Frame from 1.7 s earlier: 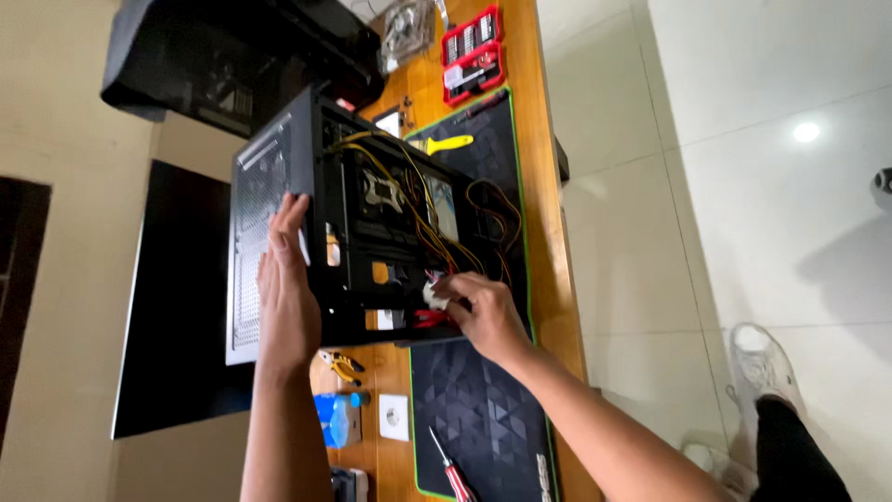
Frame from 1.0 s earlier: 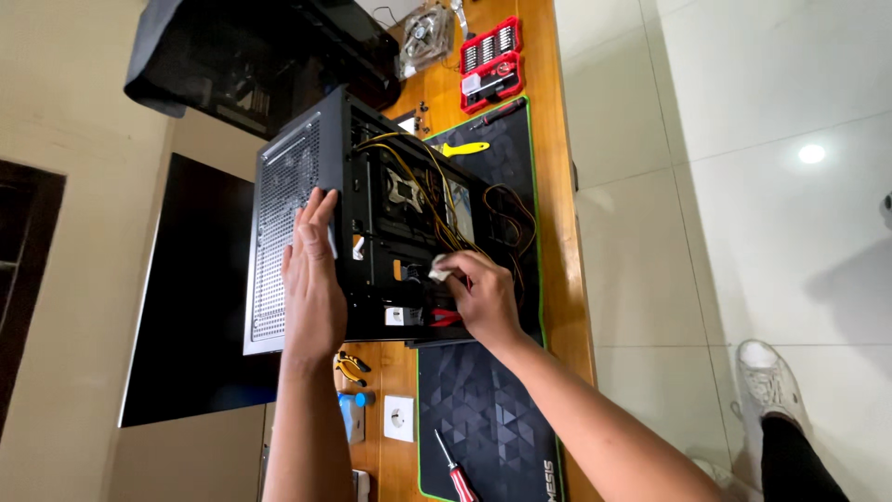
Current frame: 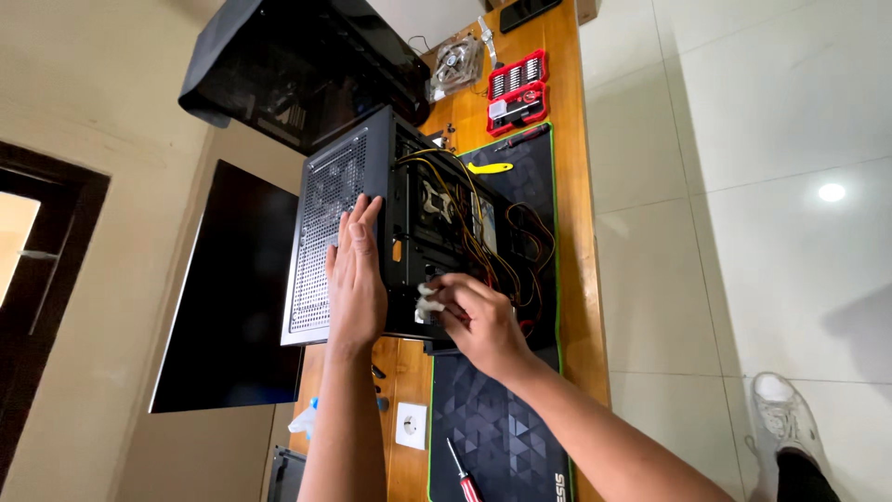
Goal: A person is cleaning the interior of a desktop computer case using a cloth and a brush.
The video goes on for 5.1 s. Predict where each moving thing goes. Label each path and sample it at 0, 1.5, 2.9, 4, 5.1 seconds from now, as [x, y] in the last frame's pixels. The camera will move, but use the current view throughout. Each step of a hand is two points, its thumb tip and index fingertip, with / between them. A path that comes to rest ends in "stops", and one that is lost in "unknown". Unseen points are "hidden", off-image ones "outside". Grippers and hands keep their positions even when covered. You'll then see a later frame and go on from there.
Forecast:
white cleaning cloth: [428, 298] [525, 292] [503, 302] [486, 289] [461, 266]
right hand: [430, 305]/[428, 300] [524, 299]/[526, 287] [499, 299]/[499, 299] [490, 289]/[489, 284] [460, 262]/[463, 264]

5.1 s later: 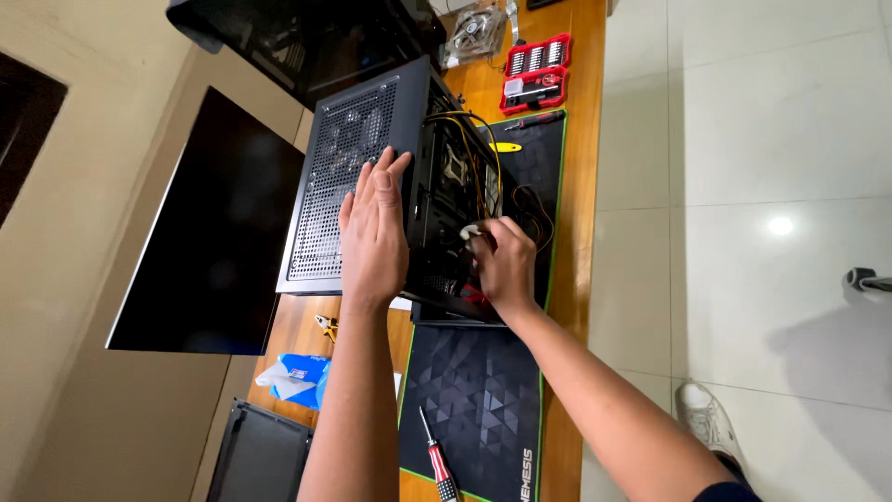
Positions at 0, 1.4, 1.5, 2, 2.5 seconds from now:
white cleaning cloth: [471, 233] [498, 293] [500, 293] [496, 292] [535, 309]
right hand: [471, 228]/[472, 231] [502, 294]/[494, 287] [505, 296]/[499, 291] [500, 296]/[493, 290] [541, 311]/[538, 304]

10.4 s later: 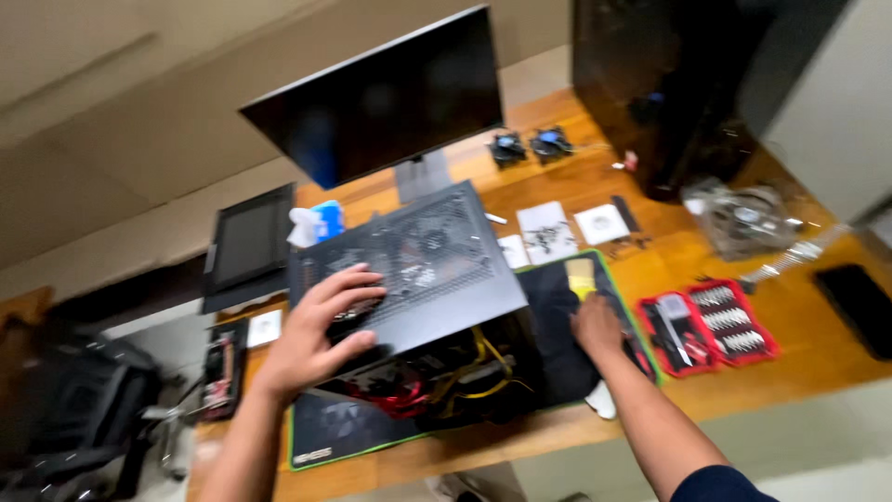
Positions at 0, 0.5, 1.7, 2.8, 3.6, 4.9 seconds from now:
yellow-handled paintbrush: [581, 283] [626, 302] [513, 499] [547, 433] [521, 426] [503, 436]
open computer case with mesh top: [415, 300] [411, 300] [434, 356] [435, 292] stops
left hand: [376, 338]/[384, 297] [380, 349]/[384, 299] [376, 402]/[400, 362] [328, 287]/[366, 254] [322, 274]/[357, 261] outside
right hand: [569, 317]/[591, 295] [648, 323]/[646, 337] outside [552, 449]/[550, 436] [519, 441]/[524, 428] [510, 458]/[511, 439]

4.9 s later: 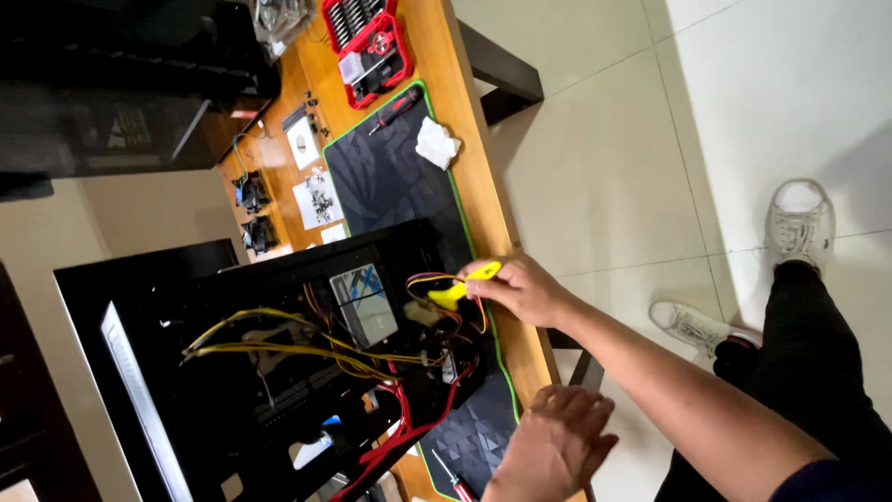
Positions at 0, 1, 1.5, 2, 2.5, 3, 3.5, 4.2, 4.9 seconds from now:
yellow-handled paintbrush: [453, 291] [454, 290] [442, 286] [413, 256] [434, 250] [438, 238] [435, 257] [453, 265] [470, 296]
left hand: [614, 440]/[604, 416] [540, 402]/[522, 360] [586, 360]/[582, 346] [602, 360]/[589, 345] [598, 356]/[589, 346] [599, 351]/[584, 354] [601, 355]/[594, 344] [603, 344]/[587, 350] [597, 351]/[583, 352]
right hand: [469, 287]/[458, 281] [467, 292]/[464, 281] [449, 290]/[444, 281] [416, 260]/[415, 255] [446, 245]/[441, 244] [455, 232]/[447, 232] [447, 266]/[438, 254] [475, 250]/[461, 256] [473, 300]/[472, 292]

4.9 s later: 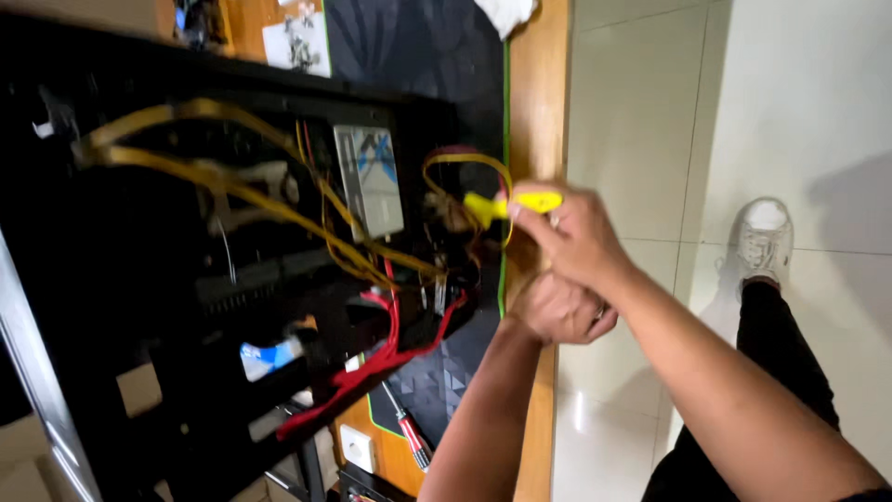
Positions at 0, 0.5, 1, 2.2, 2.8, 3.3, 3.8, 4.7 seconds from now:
yellow-handled paintbrush: [499, 206] [501, 233] [487, 254] [479, 251] [577, 240] [494, 294] [579, 292] [514, 322]
left hand: [612, 307]/[588, 306] [580, 267]/[575, 233] [561, 249]/[546, 219] [561, 251]/[539, 220] [562, 250]/[541, 216] [556, 251]/[545, 216] [567, 248]/[537, 215] [559, 241]/[537, 208]
right hand: [504, 211]/[500, 202] [508, 225]/[503, 220] [503, 242]/[490, 237] [499, 234]/[507, 245] [635, 239]/[623, 256] [506, 284]/[495, 281] [642, 311]/[609, 295] [523, 337]/[507, 323]

